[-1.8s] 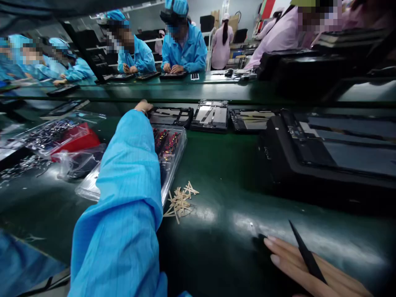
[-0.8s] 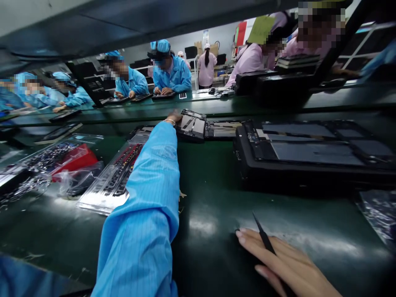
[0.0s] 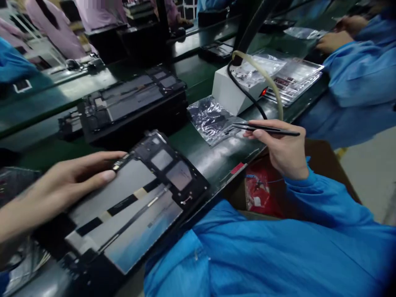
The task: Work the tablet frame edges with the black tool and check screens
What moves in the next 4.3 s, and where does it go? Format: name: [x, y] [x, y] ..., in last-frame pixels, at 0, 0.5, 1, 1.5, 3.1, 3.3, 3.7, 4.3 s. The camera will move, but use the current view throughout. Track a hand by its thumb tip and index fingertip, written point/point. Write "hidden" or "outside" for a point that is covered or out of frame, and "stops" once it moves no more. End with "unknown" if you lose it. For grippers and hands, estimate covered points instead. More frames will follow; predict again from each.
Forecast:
black tweezers: [267, 129] [254, 124] [254, 127] [251, 128] [164, 130] [144, 150] [143, 159] [142, 155]
open-backed tablet: [127, 210] [154, 209] [154, 212] [154, 212] [169, 193] [167, 206] [164, 209] [162, 209]
left hand: [125, 168]/[128, 157] [147, 172]/[154, 161] [146, 173]/[153, 162] [147, 170]/[154, 162] [130, 187]/[137, 180] [127, 193]/[138, 186] stops
right hand: [250, 132]/[251, 122] [242, 127]/[240, 125] [242, 129]/[240, 127] [239, 131]/[238, 129] [140, 148]/[146, 149] [135, 162]/[138, 163] [137, 170]/[141, 173] [136, 167]/[139, 169]

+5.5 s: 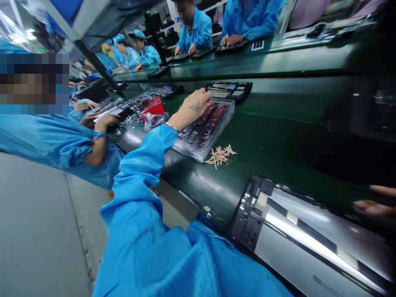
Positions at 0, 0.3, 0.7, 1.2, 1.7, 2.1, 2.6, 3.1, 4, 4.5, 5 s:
black tweezers: hidden hidden hidden [317, 170] [342, 187] [327, 195] [349, 173] outside outside outside outside
black flex cable: hidden hidden hidden [287, 172] [299, 169] [290, 173] [300, 154] [320, 162] [337, 189] [327, 204] [319, 217]
tan adhesive backing strip: hidden hidden hidden hidden [301, 155] [291, 163] [237, 154] hidden hidden hidden hidden
left hand: [209, 104]/[212, 106] [211, 107]/[213, 106] [211, 105]/[215, 103] [295, 215]/[305, 207] [292, 175]/[277, 171] [280, 170]/[265, 173] [235, 151]/[242, 146] [309, 182]/[288, 185] [327, 170]/[314, 175] [205, 214]/[210, 213] [237, 217]/[244, 209]

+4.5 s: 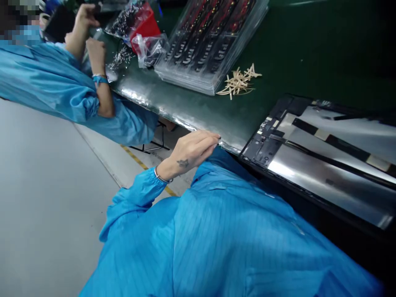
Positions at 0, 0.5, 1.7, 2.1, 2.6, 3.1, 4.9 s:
open-backed tablet: [331, 157] [331, 157] [363, 171] [334, 175] [329, 176] [330, 176] [329, 169]
black flex cable: outside [390, 103] outside outside outside outside hidden
left hand: [215, 145]/[220, 144] [254, 135]/[265, 126] [364, 76]/[366, 79] [355, 112]/[362, 113] [351, 129]/[362, 125] [352, 129]/[345, 130] outside/[384, 124]

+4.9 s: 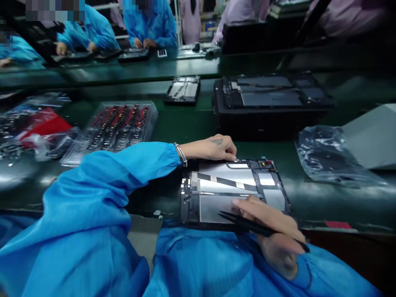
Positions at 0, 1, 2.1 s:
black tweezers: hidden outside [367, 183]
open-backed tablet: [234, 193] outside [293, 145]
left hand: [236, 159]/[231, 164] [259, 130]/[235, 132] [235, 133]/[224, 143]

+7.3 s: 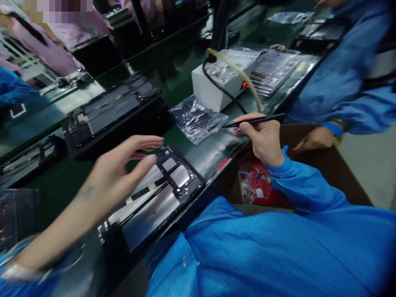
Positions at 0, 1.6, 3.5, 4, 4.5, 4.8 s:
black tweezers: [255, 120] [134, 160] hidden hidden hidden [58, 216]
open-backed tablet: [150, 202] [154, 210] [150, 218] stops
left hand: [158, 158]/[160, 143] [124, 195]/[133, 188] outside/[17, 215] outside outside [80, 262]/[101, 243]
right hand: [239, 124]/[235, 122] [126, 173]/[131, 173] unknown

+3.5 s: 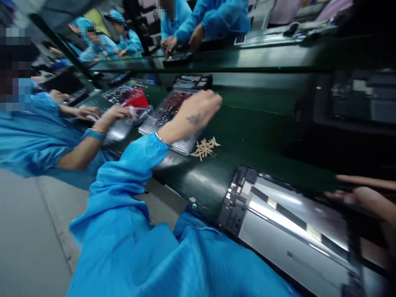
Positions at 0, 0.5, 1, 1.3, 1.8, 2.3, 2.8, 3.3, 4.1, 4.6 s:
black tweezers: hidden hidden hidden [292, 163] [303, 173] [305, 177] [307, 168] [366, 163] [393, 177] hidden
black flex cable: hidden hidden hidden [268, 160] [279, 161] [263, 158] [274, 150] [304, 152] [321, 167] hidden
tan adhesive backing strip: hidden hidden hidden [265, 153] [281, 149] [239, 140] hidden hidden hidden hidden
left hand: [217, 111]/[219, 113] [198, 99]/[200, 98] [209, 98]/[215, 101] [257, 204]/[268, 208] [271, 160]/[261, 162] [231, 134]/[228, 138] [281, 154]/[281, 159] [307, 184]/[285, 166] [326, 152]/[305, 158] [191, 201]/[195, 203]

